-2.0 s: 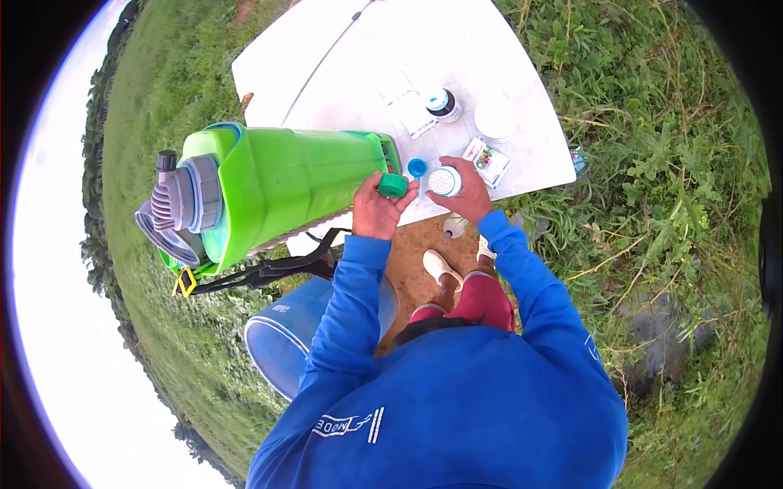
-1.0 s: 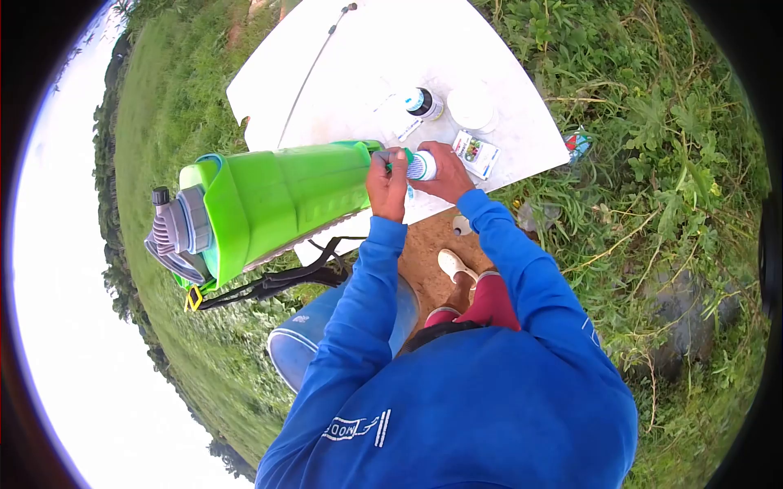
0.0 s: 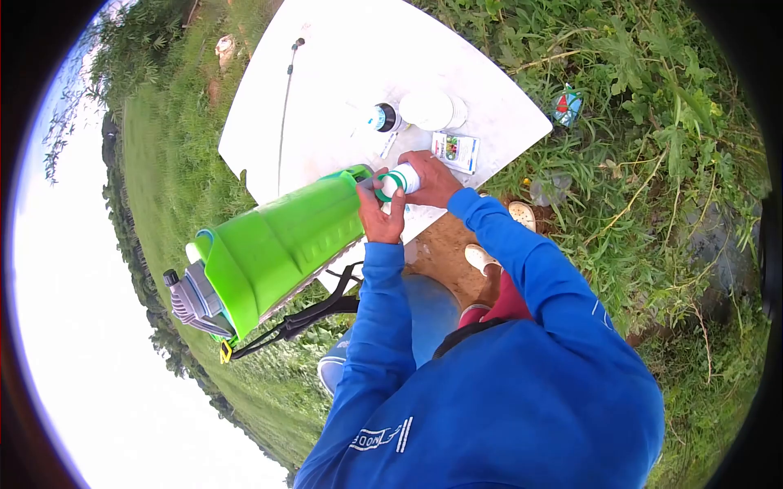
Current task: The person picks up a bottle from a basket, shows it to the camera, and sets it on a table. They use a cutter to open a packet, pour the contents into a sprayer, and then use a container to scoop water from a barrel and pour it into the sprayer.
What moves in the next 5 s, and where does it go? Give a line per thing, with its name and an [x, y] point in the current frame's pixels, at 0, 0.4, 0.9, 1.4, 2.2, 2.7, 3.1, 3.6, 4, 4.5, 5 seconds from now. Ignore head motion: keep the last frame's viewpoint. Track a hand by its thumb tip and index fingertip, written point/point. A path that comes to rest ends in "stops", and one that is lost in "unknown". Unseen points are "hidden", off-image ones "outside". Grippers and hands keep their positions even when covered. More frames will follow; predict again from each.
left hand: [401, 192]/[381, 182] [402, 193]/[381, 179] [365, 166]/[374, 159] [404, 172]/[405, 159] [399, 171]/[399, 160] [398, 174]/[395, 168] [395, 177]/[394, 164] [391, 171]/[390, 168] [389, 170]/[386, 161] [380, 166]/[380, 164] [389, 168]/[386, 164]
right hand: [400, 197]/[403, 166] [402, 198]/[404, 166] [404, 198]/[403, 166] [401, 197]/[406, 163] [408, 196]/[397, 161] [399, 195]/[397, 170] [401, 198]/[397, 160] [393, 199]/[396, 172] [397, 200]/[394, 157] [382, 197]/[390, 168] [391, 196]/[391, 166]

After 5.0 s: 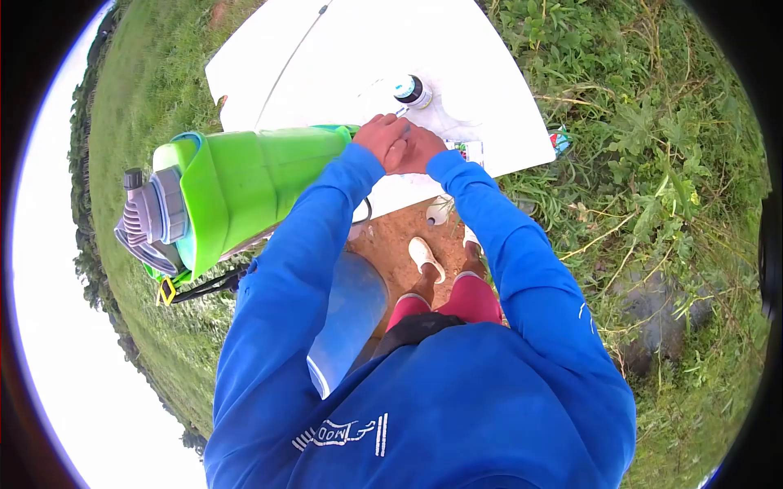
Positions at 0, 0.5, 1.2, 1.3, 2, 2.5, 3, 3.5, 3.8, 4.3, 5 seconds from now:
small white bottle with foil seal: [396, 145] [394, 141] [388, 144] [388, 141] [445, 177] [430, 146] [423, 151] stops
green bottle cap: hidden [383, 138] [387, 202] [388, 203] [410, 127] [398, 147] stops
left hand: [402, 139]/[400, 134] [358, 116]/[365, 119] [366, 180]/[371, 176] [369, 185]/[379, 185] [408, 132]/[397, 123] [411, 306]/[410, 303] [415, 356]/[419, 351] [427, 379]/[432, 372] [466, 366]/[470, 362] [473, 408]/[476, 404] [465, 358]/[465, 359]
right hand: [385, 166]/[393, 138] [378, 153]/[396, 131] [370, 157]/[396, 132] [373, 157]/[395, 130] [425, 197]/[438, 169] [407, 165]/[423, 144] [414, 158]/[433, 131] [448, 274]/[456, 258] [383, 337]/[390, 325] [431, 360]/[433, 350] [458, 404]/[457, 404]

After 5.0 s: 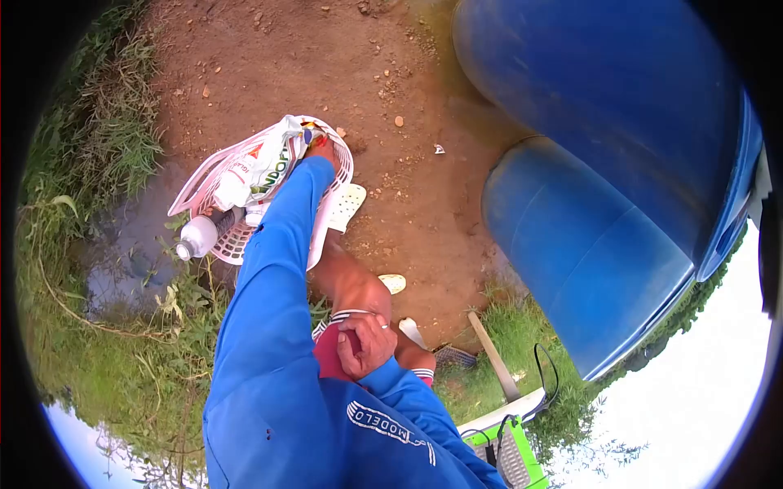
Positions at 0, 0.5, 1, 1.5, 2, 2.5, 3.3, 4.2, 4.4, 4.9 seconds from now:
red box cutter: hidden hidden hidden [335, 185] [541, 451] outside outside outside [484, 488] [465, 485]
left hand: [332, 157]/[329, 136] [327, 158]/[324, 150] [327, 160]/[325, 152] [322, 213]/[323, 203] [489, 470]/[496, 467] [537, 488]/[535, 483] [531, 488]/[527, 484] outside/[485, 479] [481, 484]/[479, 470] [458, 482]/[461, 470]
right hand: [343, 334]/[345, 328] [349, 329]/[351, 322] [355, 329]/[358, 323] [332, 352]/[338, 350] [540, 449]/[532, 433] [544, 488]/[543, 482] outside/[530, 478] outside outside/[486, 488] [463, 488]/[469, 478]

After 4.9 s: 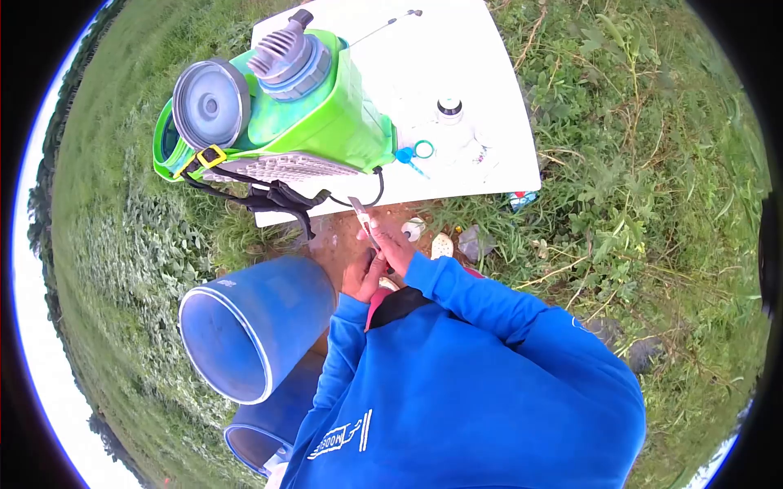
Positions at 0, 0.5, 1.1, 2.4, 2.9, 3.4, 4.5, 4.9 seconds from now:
red box cutter: [366, 226] [361, 238] [348, 309] [303, 297] [277, 319] [228, 341] [250, 351] [258, 338]
long white sachet strip: hidden hidden hidden [440, 149] [312, 289] [260, 353] [268, 341] [263, 332]
left hand: [380, 256]/[373, 244] [361, 260]/[362, 258] [358, 319]/[358, 324] [320, 310]/[320, 317] [286, 331]/[273, 318] [244, 351]/[248, 354] [252, 364]/[266, 351] [262, 351]/[269, 343]
right hand: [373, 223]/[359, 228] [425, 146]/[425, 145] [411, 118]/[403, 107] [448, 129]/[438, 120] [301, 272]/[298, 290] [257, 354]/[258, 341] [253, 330]/[256, 323] [260, 324]/[264, 318]

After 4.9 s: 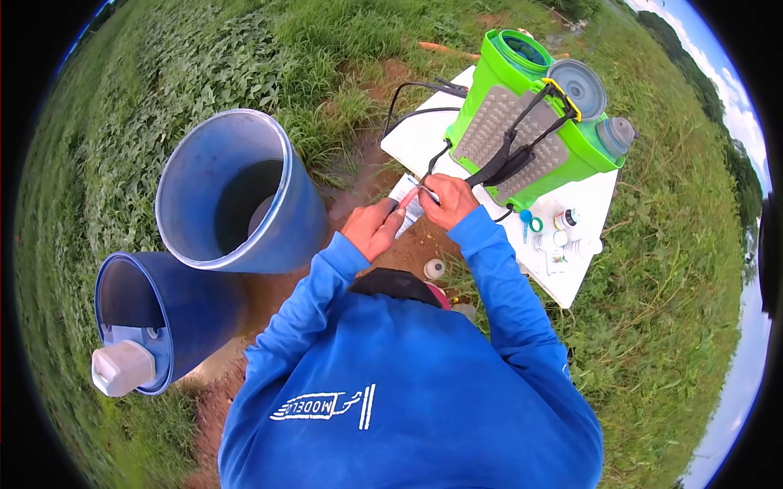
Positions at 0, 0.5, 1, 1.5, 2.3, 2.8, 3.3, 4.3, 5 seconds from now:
red box cutter: [406, 200] [402, 208] [404, 209] [398, 219] [357, 194] [399, 126] [502, 15] outside [506, 4]
long white sachet strip: [410, 203] [408, 222] [409, 216] [408, 224] [396, 215] [434, 157] [518, 53] [510, 26] [508, 31]
left hand: [400, 213]/[397, 217] [396, 222]/[387, 226] [400, 219]/[390, 224] [393, 230]/[384, 236] [365, 209]/[352, 213] [410, 141]/[414, 142] [507, 31]/[516, 39] [505, 4]/[512, 15] [504, 15]/[508, 27]
right hand: [423, 194]/[432, 195] [424, 200]/[431, 202] [420, 206]/[425, 207] [423, 208]/[427, 210] [427, 198]/[426, 195] [466, 139]/[455, 141] [562, 70]/[569, 40] [540, 39]/[545, 48] [537, 44]/[546, 54]

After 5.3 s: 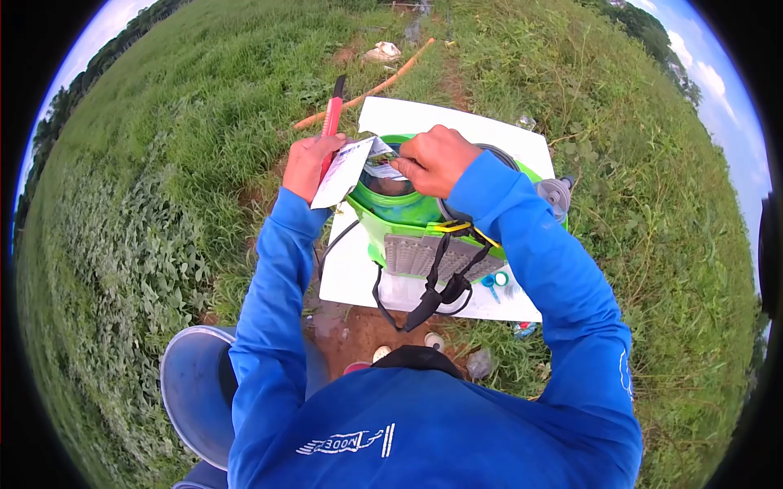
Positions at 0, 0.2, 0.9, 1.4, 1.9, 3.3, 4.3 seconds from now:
red box cutter: [333, 119] [336, 121] [332, 124] [331, 132] [330, 123] [278, 209] [367, 369]
long white sachet strip: [355, 167] [357, 167] [350, 177] [359, 160] [353, 160] [306, 129] [551, 352]
left hand: [335, 142]/[350, 146] [344, 145]/[351, 149] [333, 140]/[348, 152] [329, 138]/[349, 153] [327, 130]/[346, 143] [278, 200]/[293, 204] [373, 368]/[373, 375]
right hand: [399, 164]/[416, 167] [399, 164]/[416, 166] [394, 171]/[395, 163] [383, 171]/[392, 163] [386, 172]/[385, 166] [355, 160]/[374, 155] [548, 354]/[542, 354]

